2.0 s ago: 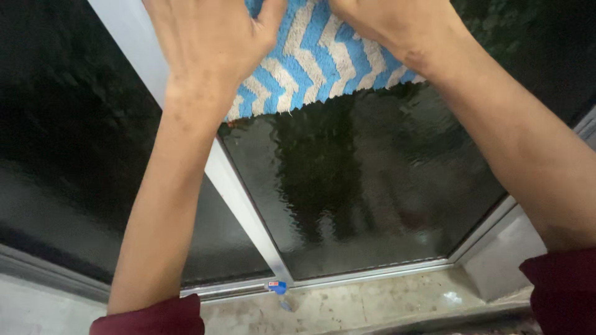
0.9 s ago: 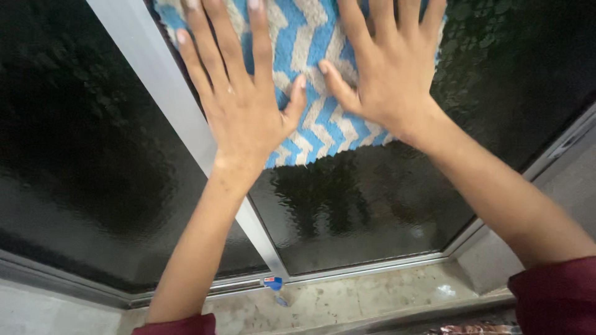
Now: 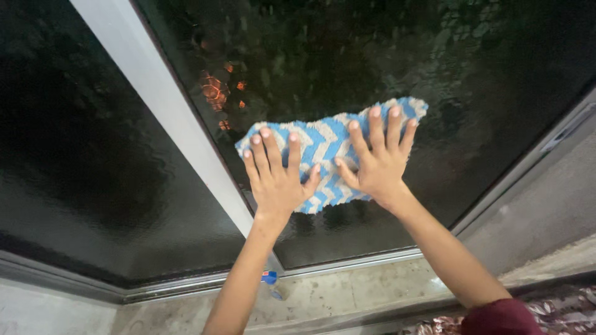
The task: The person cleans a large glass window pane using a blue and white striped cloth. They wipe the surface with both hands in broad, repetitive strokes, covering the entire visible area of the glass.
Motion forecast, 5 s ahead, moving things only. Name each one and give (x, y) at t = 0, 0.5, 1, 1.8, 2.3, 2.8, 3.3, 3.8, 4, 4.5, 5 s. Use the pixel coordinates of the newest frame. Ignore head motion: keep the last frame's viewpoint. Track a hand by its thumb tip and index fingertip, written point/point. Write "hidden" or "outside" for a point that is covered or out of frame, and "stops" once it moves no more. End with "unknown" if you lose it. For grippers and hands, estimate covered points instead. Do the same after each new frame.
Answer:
blue and white zigzag cloth: (329, 158) (346, 173) (411, 136) (524, 76) (553, 68) (540, 100) (483, 171) (466, 192) (457, 204) (445, 221) (427, 235)
left hand: (316, 162)/(292, 132) (335, 178)/(313, 155) (396, 144)/(376, 116) (503, 87)/(500, 43) (538, 85)/(536, 32) (525, 108)/(525, 70) (474, 173)/(472, 150) (460, 197)/(456, 176) (451, 212)/(446, 193) (432, 230)/(433, 215) (414, 252)/(406, 230)
right hand: (338, 155)/(353, 119) (355, 171)/(365, 143) (416, 134)/(431, 99) (526, 77)/(569, 21) (554, 76)/outside (539, 100)/outside (483, 165)/(518, 141) (464, 191)/(494, 171) (454, 209)/(481, 190) (447, 224)/(466, 207) (429, 240)/(445, 222)

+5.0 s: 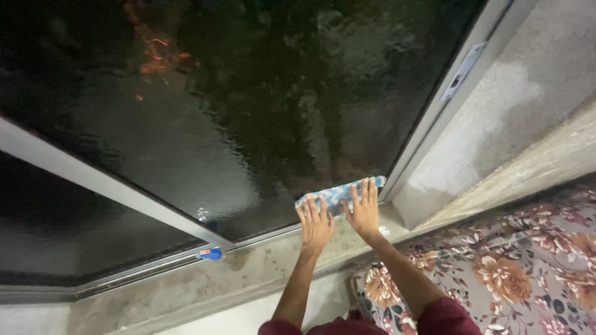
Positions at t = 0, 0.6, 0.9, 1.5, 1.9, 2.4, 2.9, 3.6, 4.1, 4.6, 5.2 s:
blue and white zigzag cloth: (340, 196) (249, 173) (187, 171) (95, 137) (150, 169) (207, 187) (235, 196) (262, 211) (298, 180) (341, 122) (373, 82)
left hand: (330, 214)/(319, 194) (249, 190)/(203, 179) (179, 170)/(118, 156) (94, 137)/(16, 114) (150, 169)/(97, 156) (202, 194)/(166, 187) (230, 201)/(204, 195) (258, 218)/(237, 212) (292, 186)/(276, 173) (331, 129)/(314, 103) (358, 86)/(358, 54)
right hand: (341, 201)/(354, 182) (260, 188)/(268, 159) (202, 165)/(203, 133) (119, 134)/(107, 95) (169, 165)/(164, 139) (221, 191)/(220, 173) (241, 196)/(241, 181) (267, 216)/(269, 202) (305, 177)/(320, 160) (350, 115)/(372, 84) (381, 76)/(418, 35)

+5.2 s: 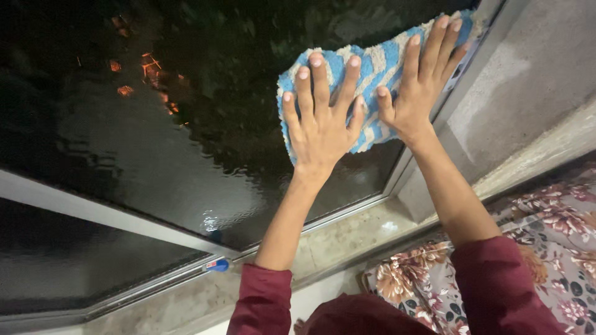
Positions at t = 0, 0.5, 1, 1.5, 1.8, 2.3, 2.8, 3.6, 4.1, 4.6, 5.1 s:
blue and white zigzag cloth: (371, 93) (373, 114) (373, 142) (366, 174) (364, 183) (352, 197) (308, 198) (213, 225) (141, 218) (109, 145) (98, 61)
left hand: (355, 98)/(352, 66) (359, 116)/(358, 85) (362, 148)/(361, 128) (359, 180)/(359, 164) (357, 191)/(357, 176) (340, 213)/(343, 194) (306, 216)/(287, 203) (208, 225)/(173, 217) (135, 217)/(78, 208) (96, 145)/(12, 119) (74, 51)/outside
right hand: (379, 84)/(416, 39) (380, 103)/(413, 64) (376, 138)/(403, 113) (369, 170)/(389, 150) (366, 182)/(385, 162) (355, 200)/(372, 181) (309, 210)/(327, 185) (220, 222)/(228, 197) (155, 205)/(150, 175) (127, 129)/(111, 74) (109, 37)/outside

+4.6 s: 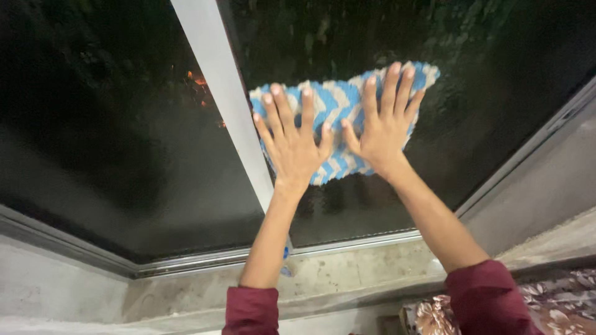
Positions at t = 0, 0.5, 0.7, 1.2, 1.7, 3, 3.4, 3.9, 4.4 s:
blue and white zigzag cloth: (337, 126) (365, 70) (361, 58) (362, 24) (360, 8) outside outside outside outside
left hand: (325, 124)/(305, 91) (352, 61)/(339, 17) (348, 48)/outside (350, 12)/outside outside outside outside outside outside
right hand: (343, 120)/(372, 80) (370, 58)/(403, 5) (365, 45)/outside (368, 5)/outside outside outside outside outside outside

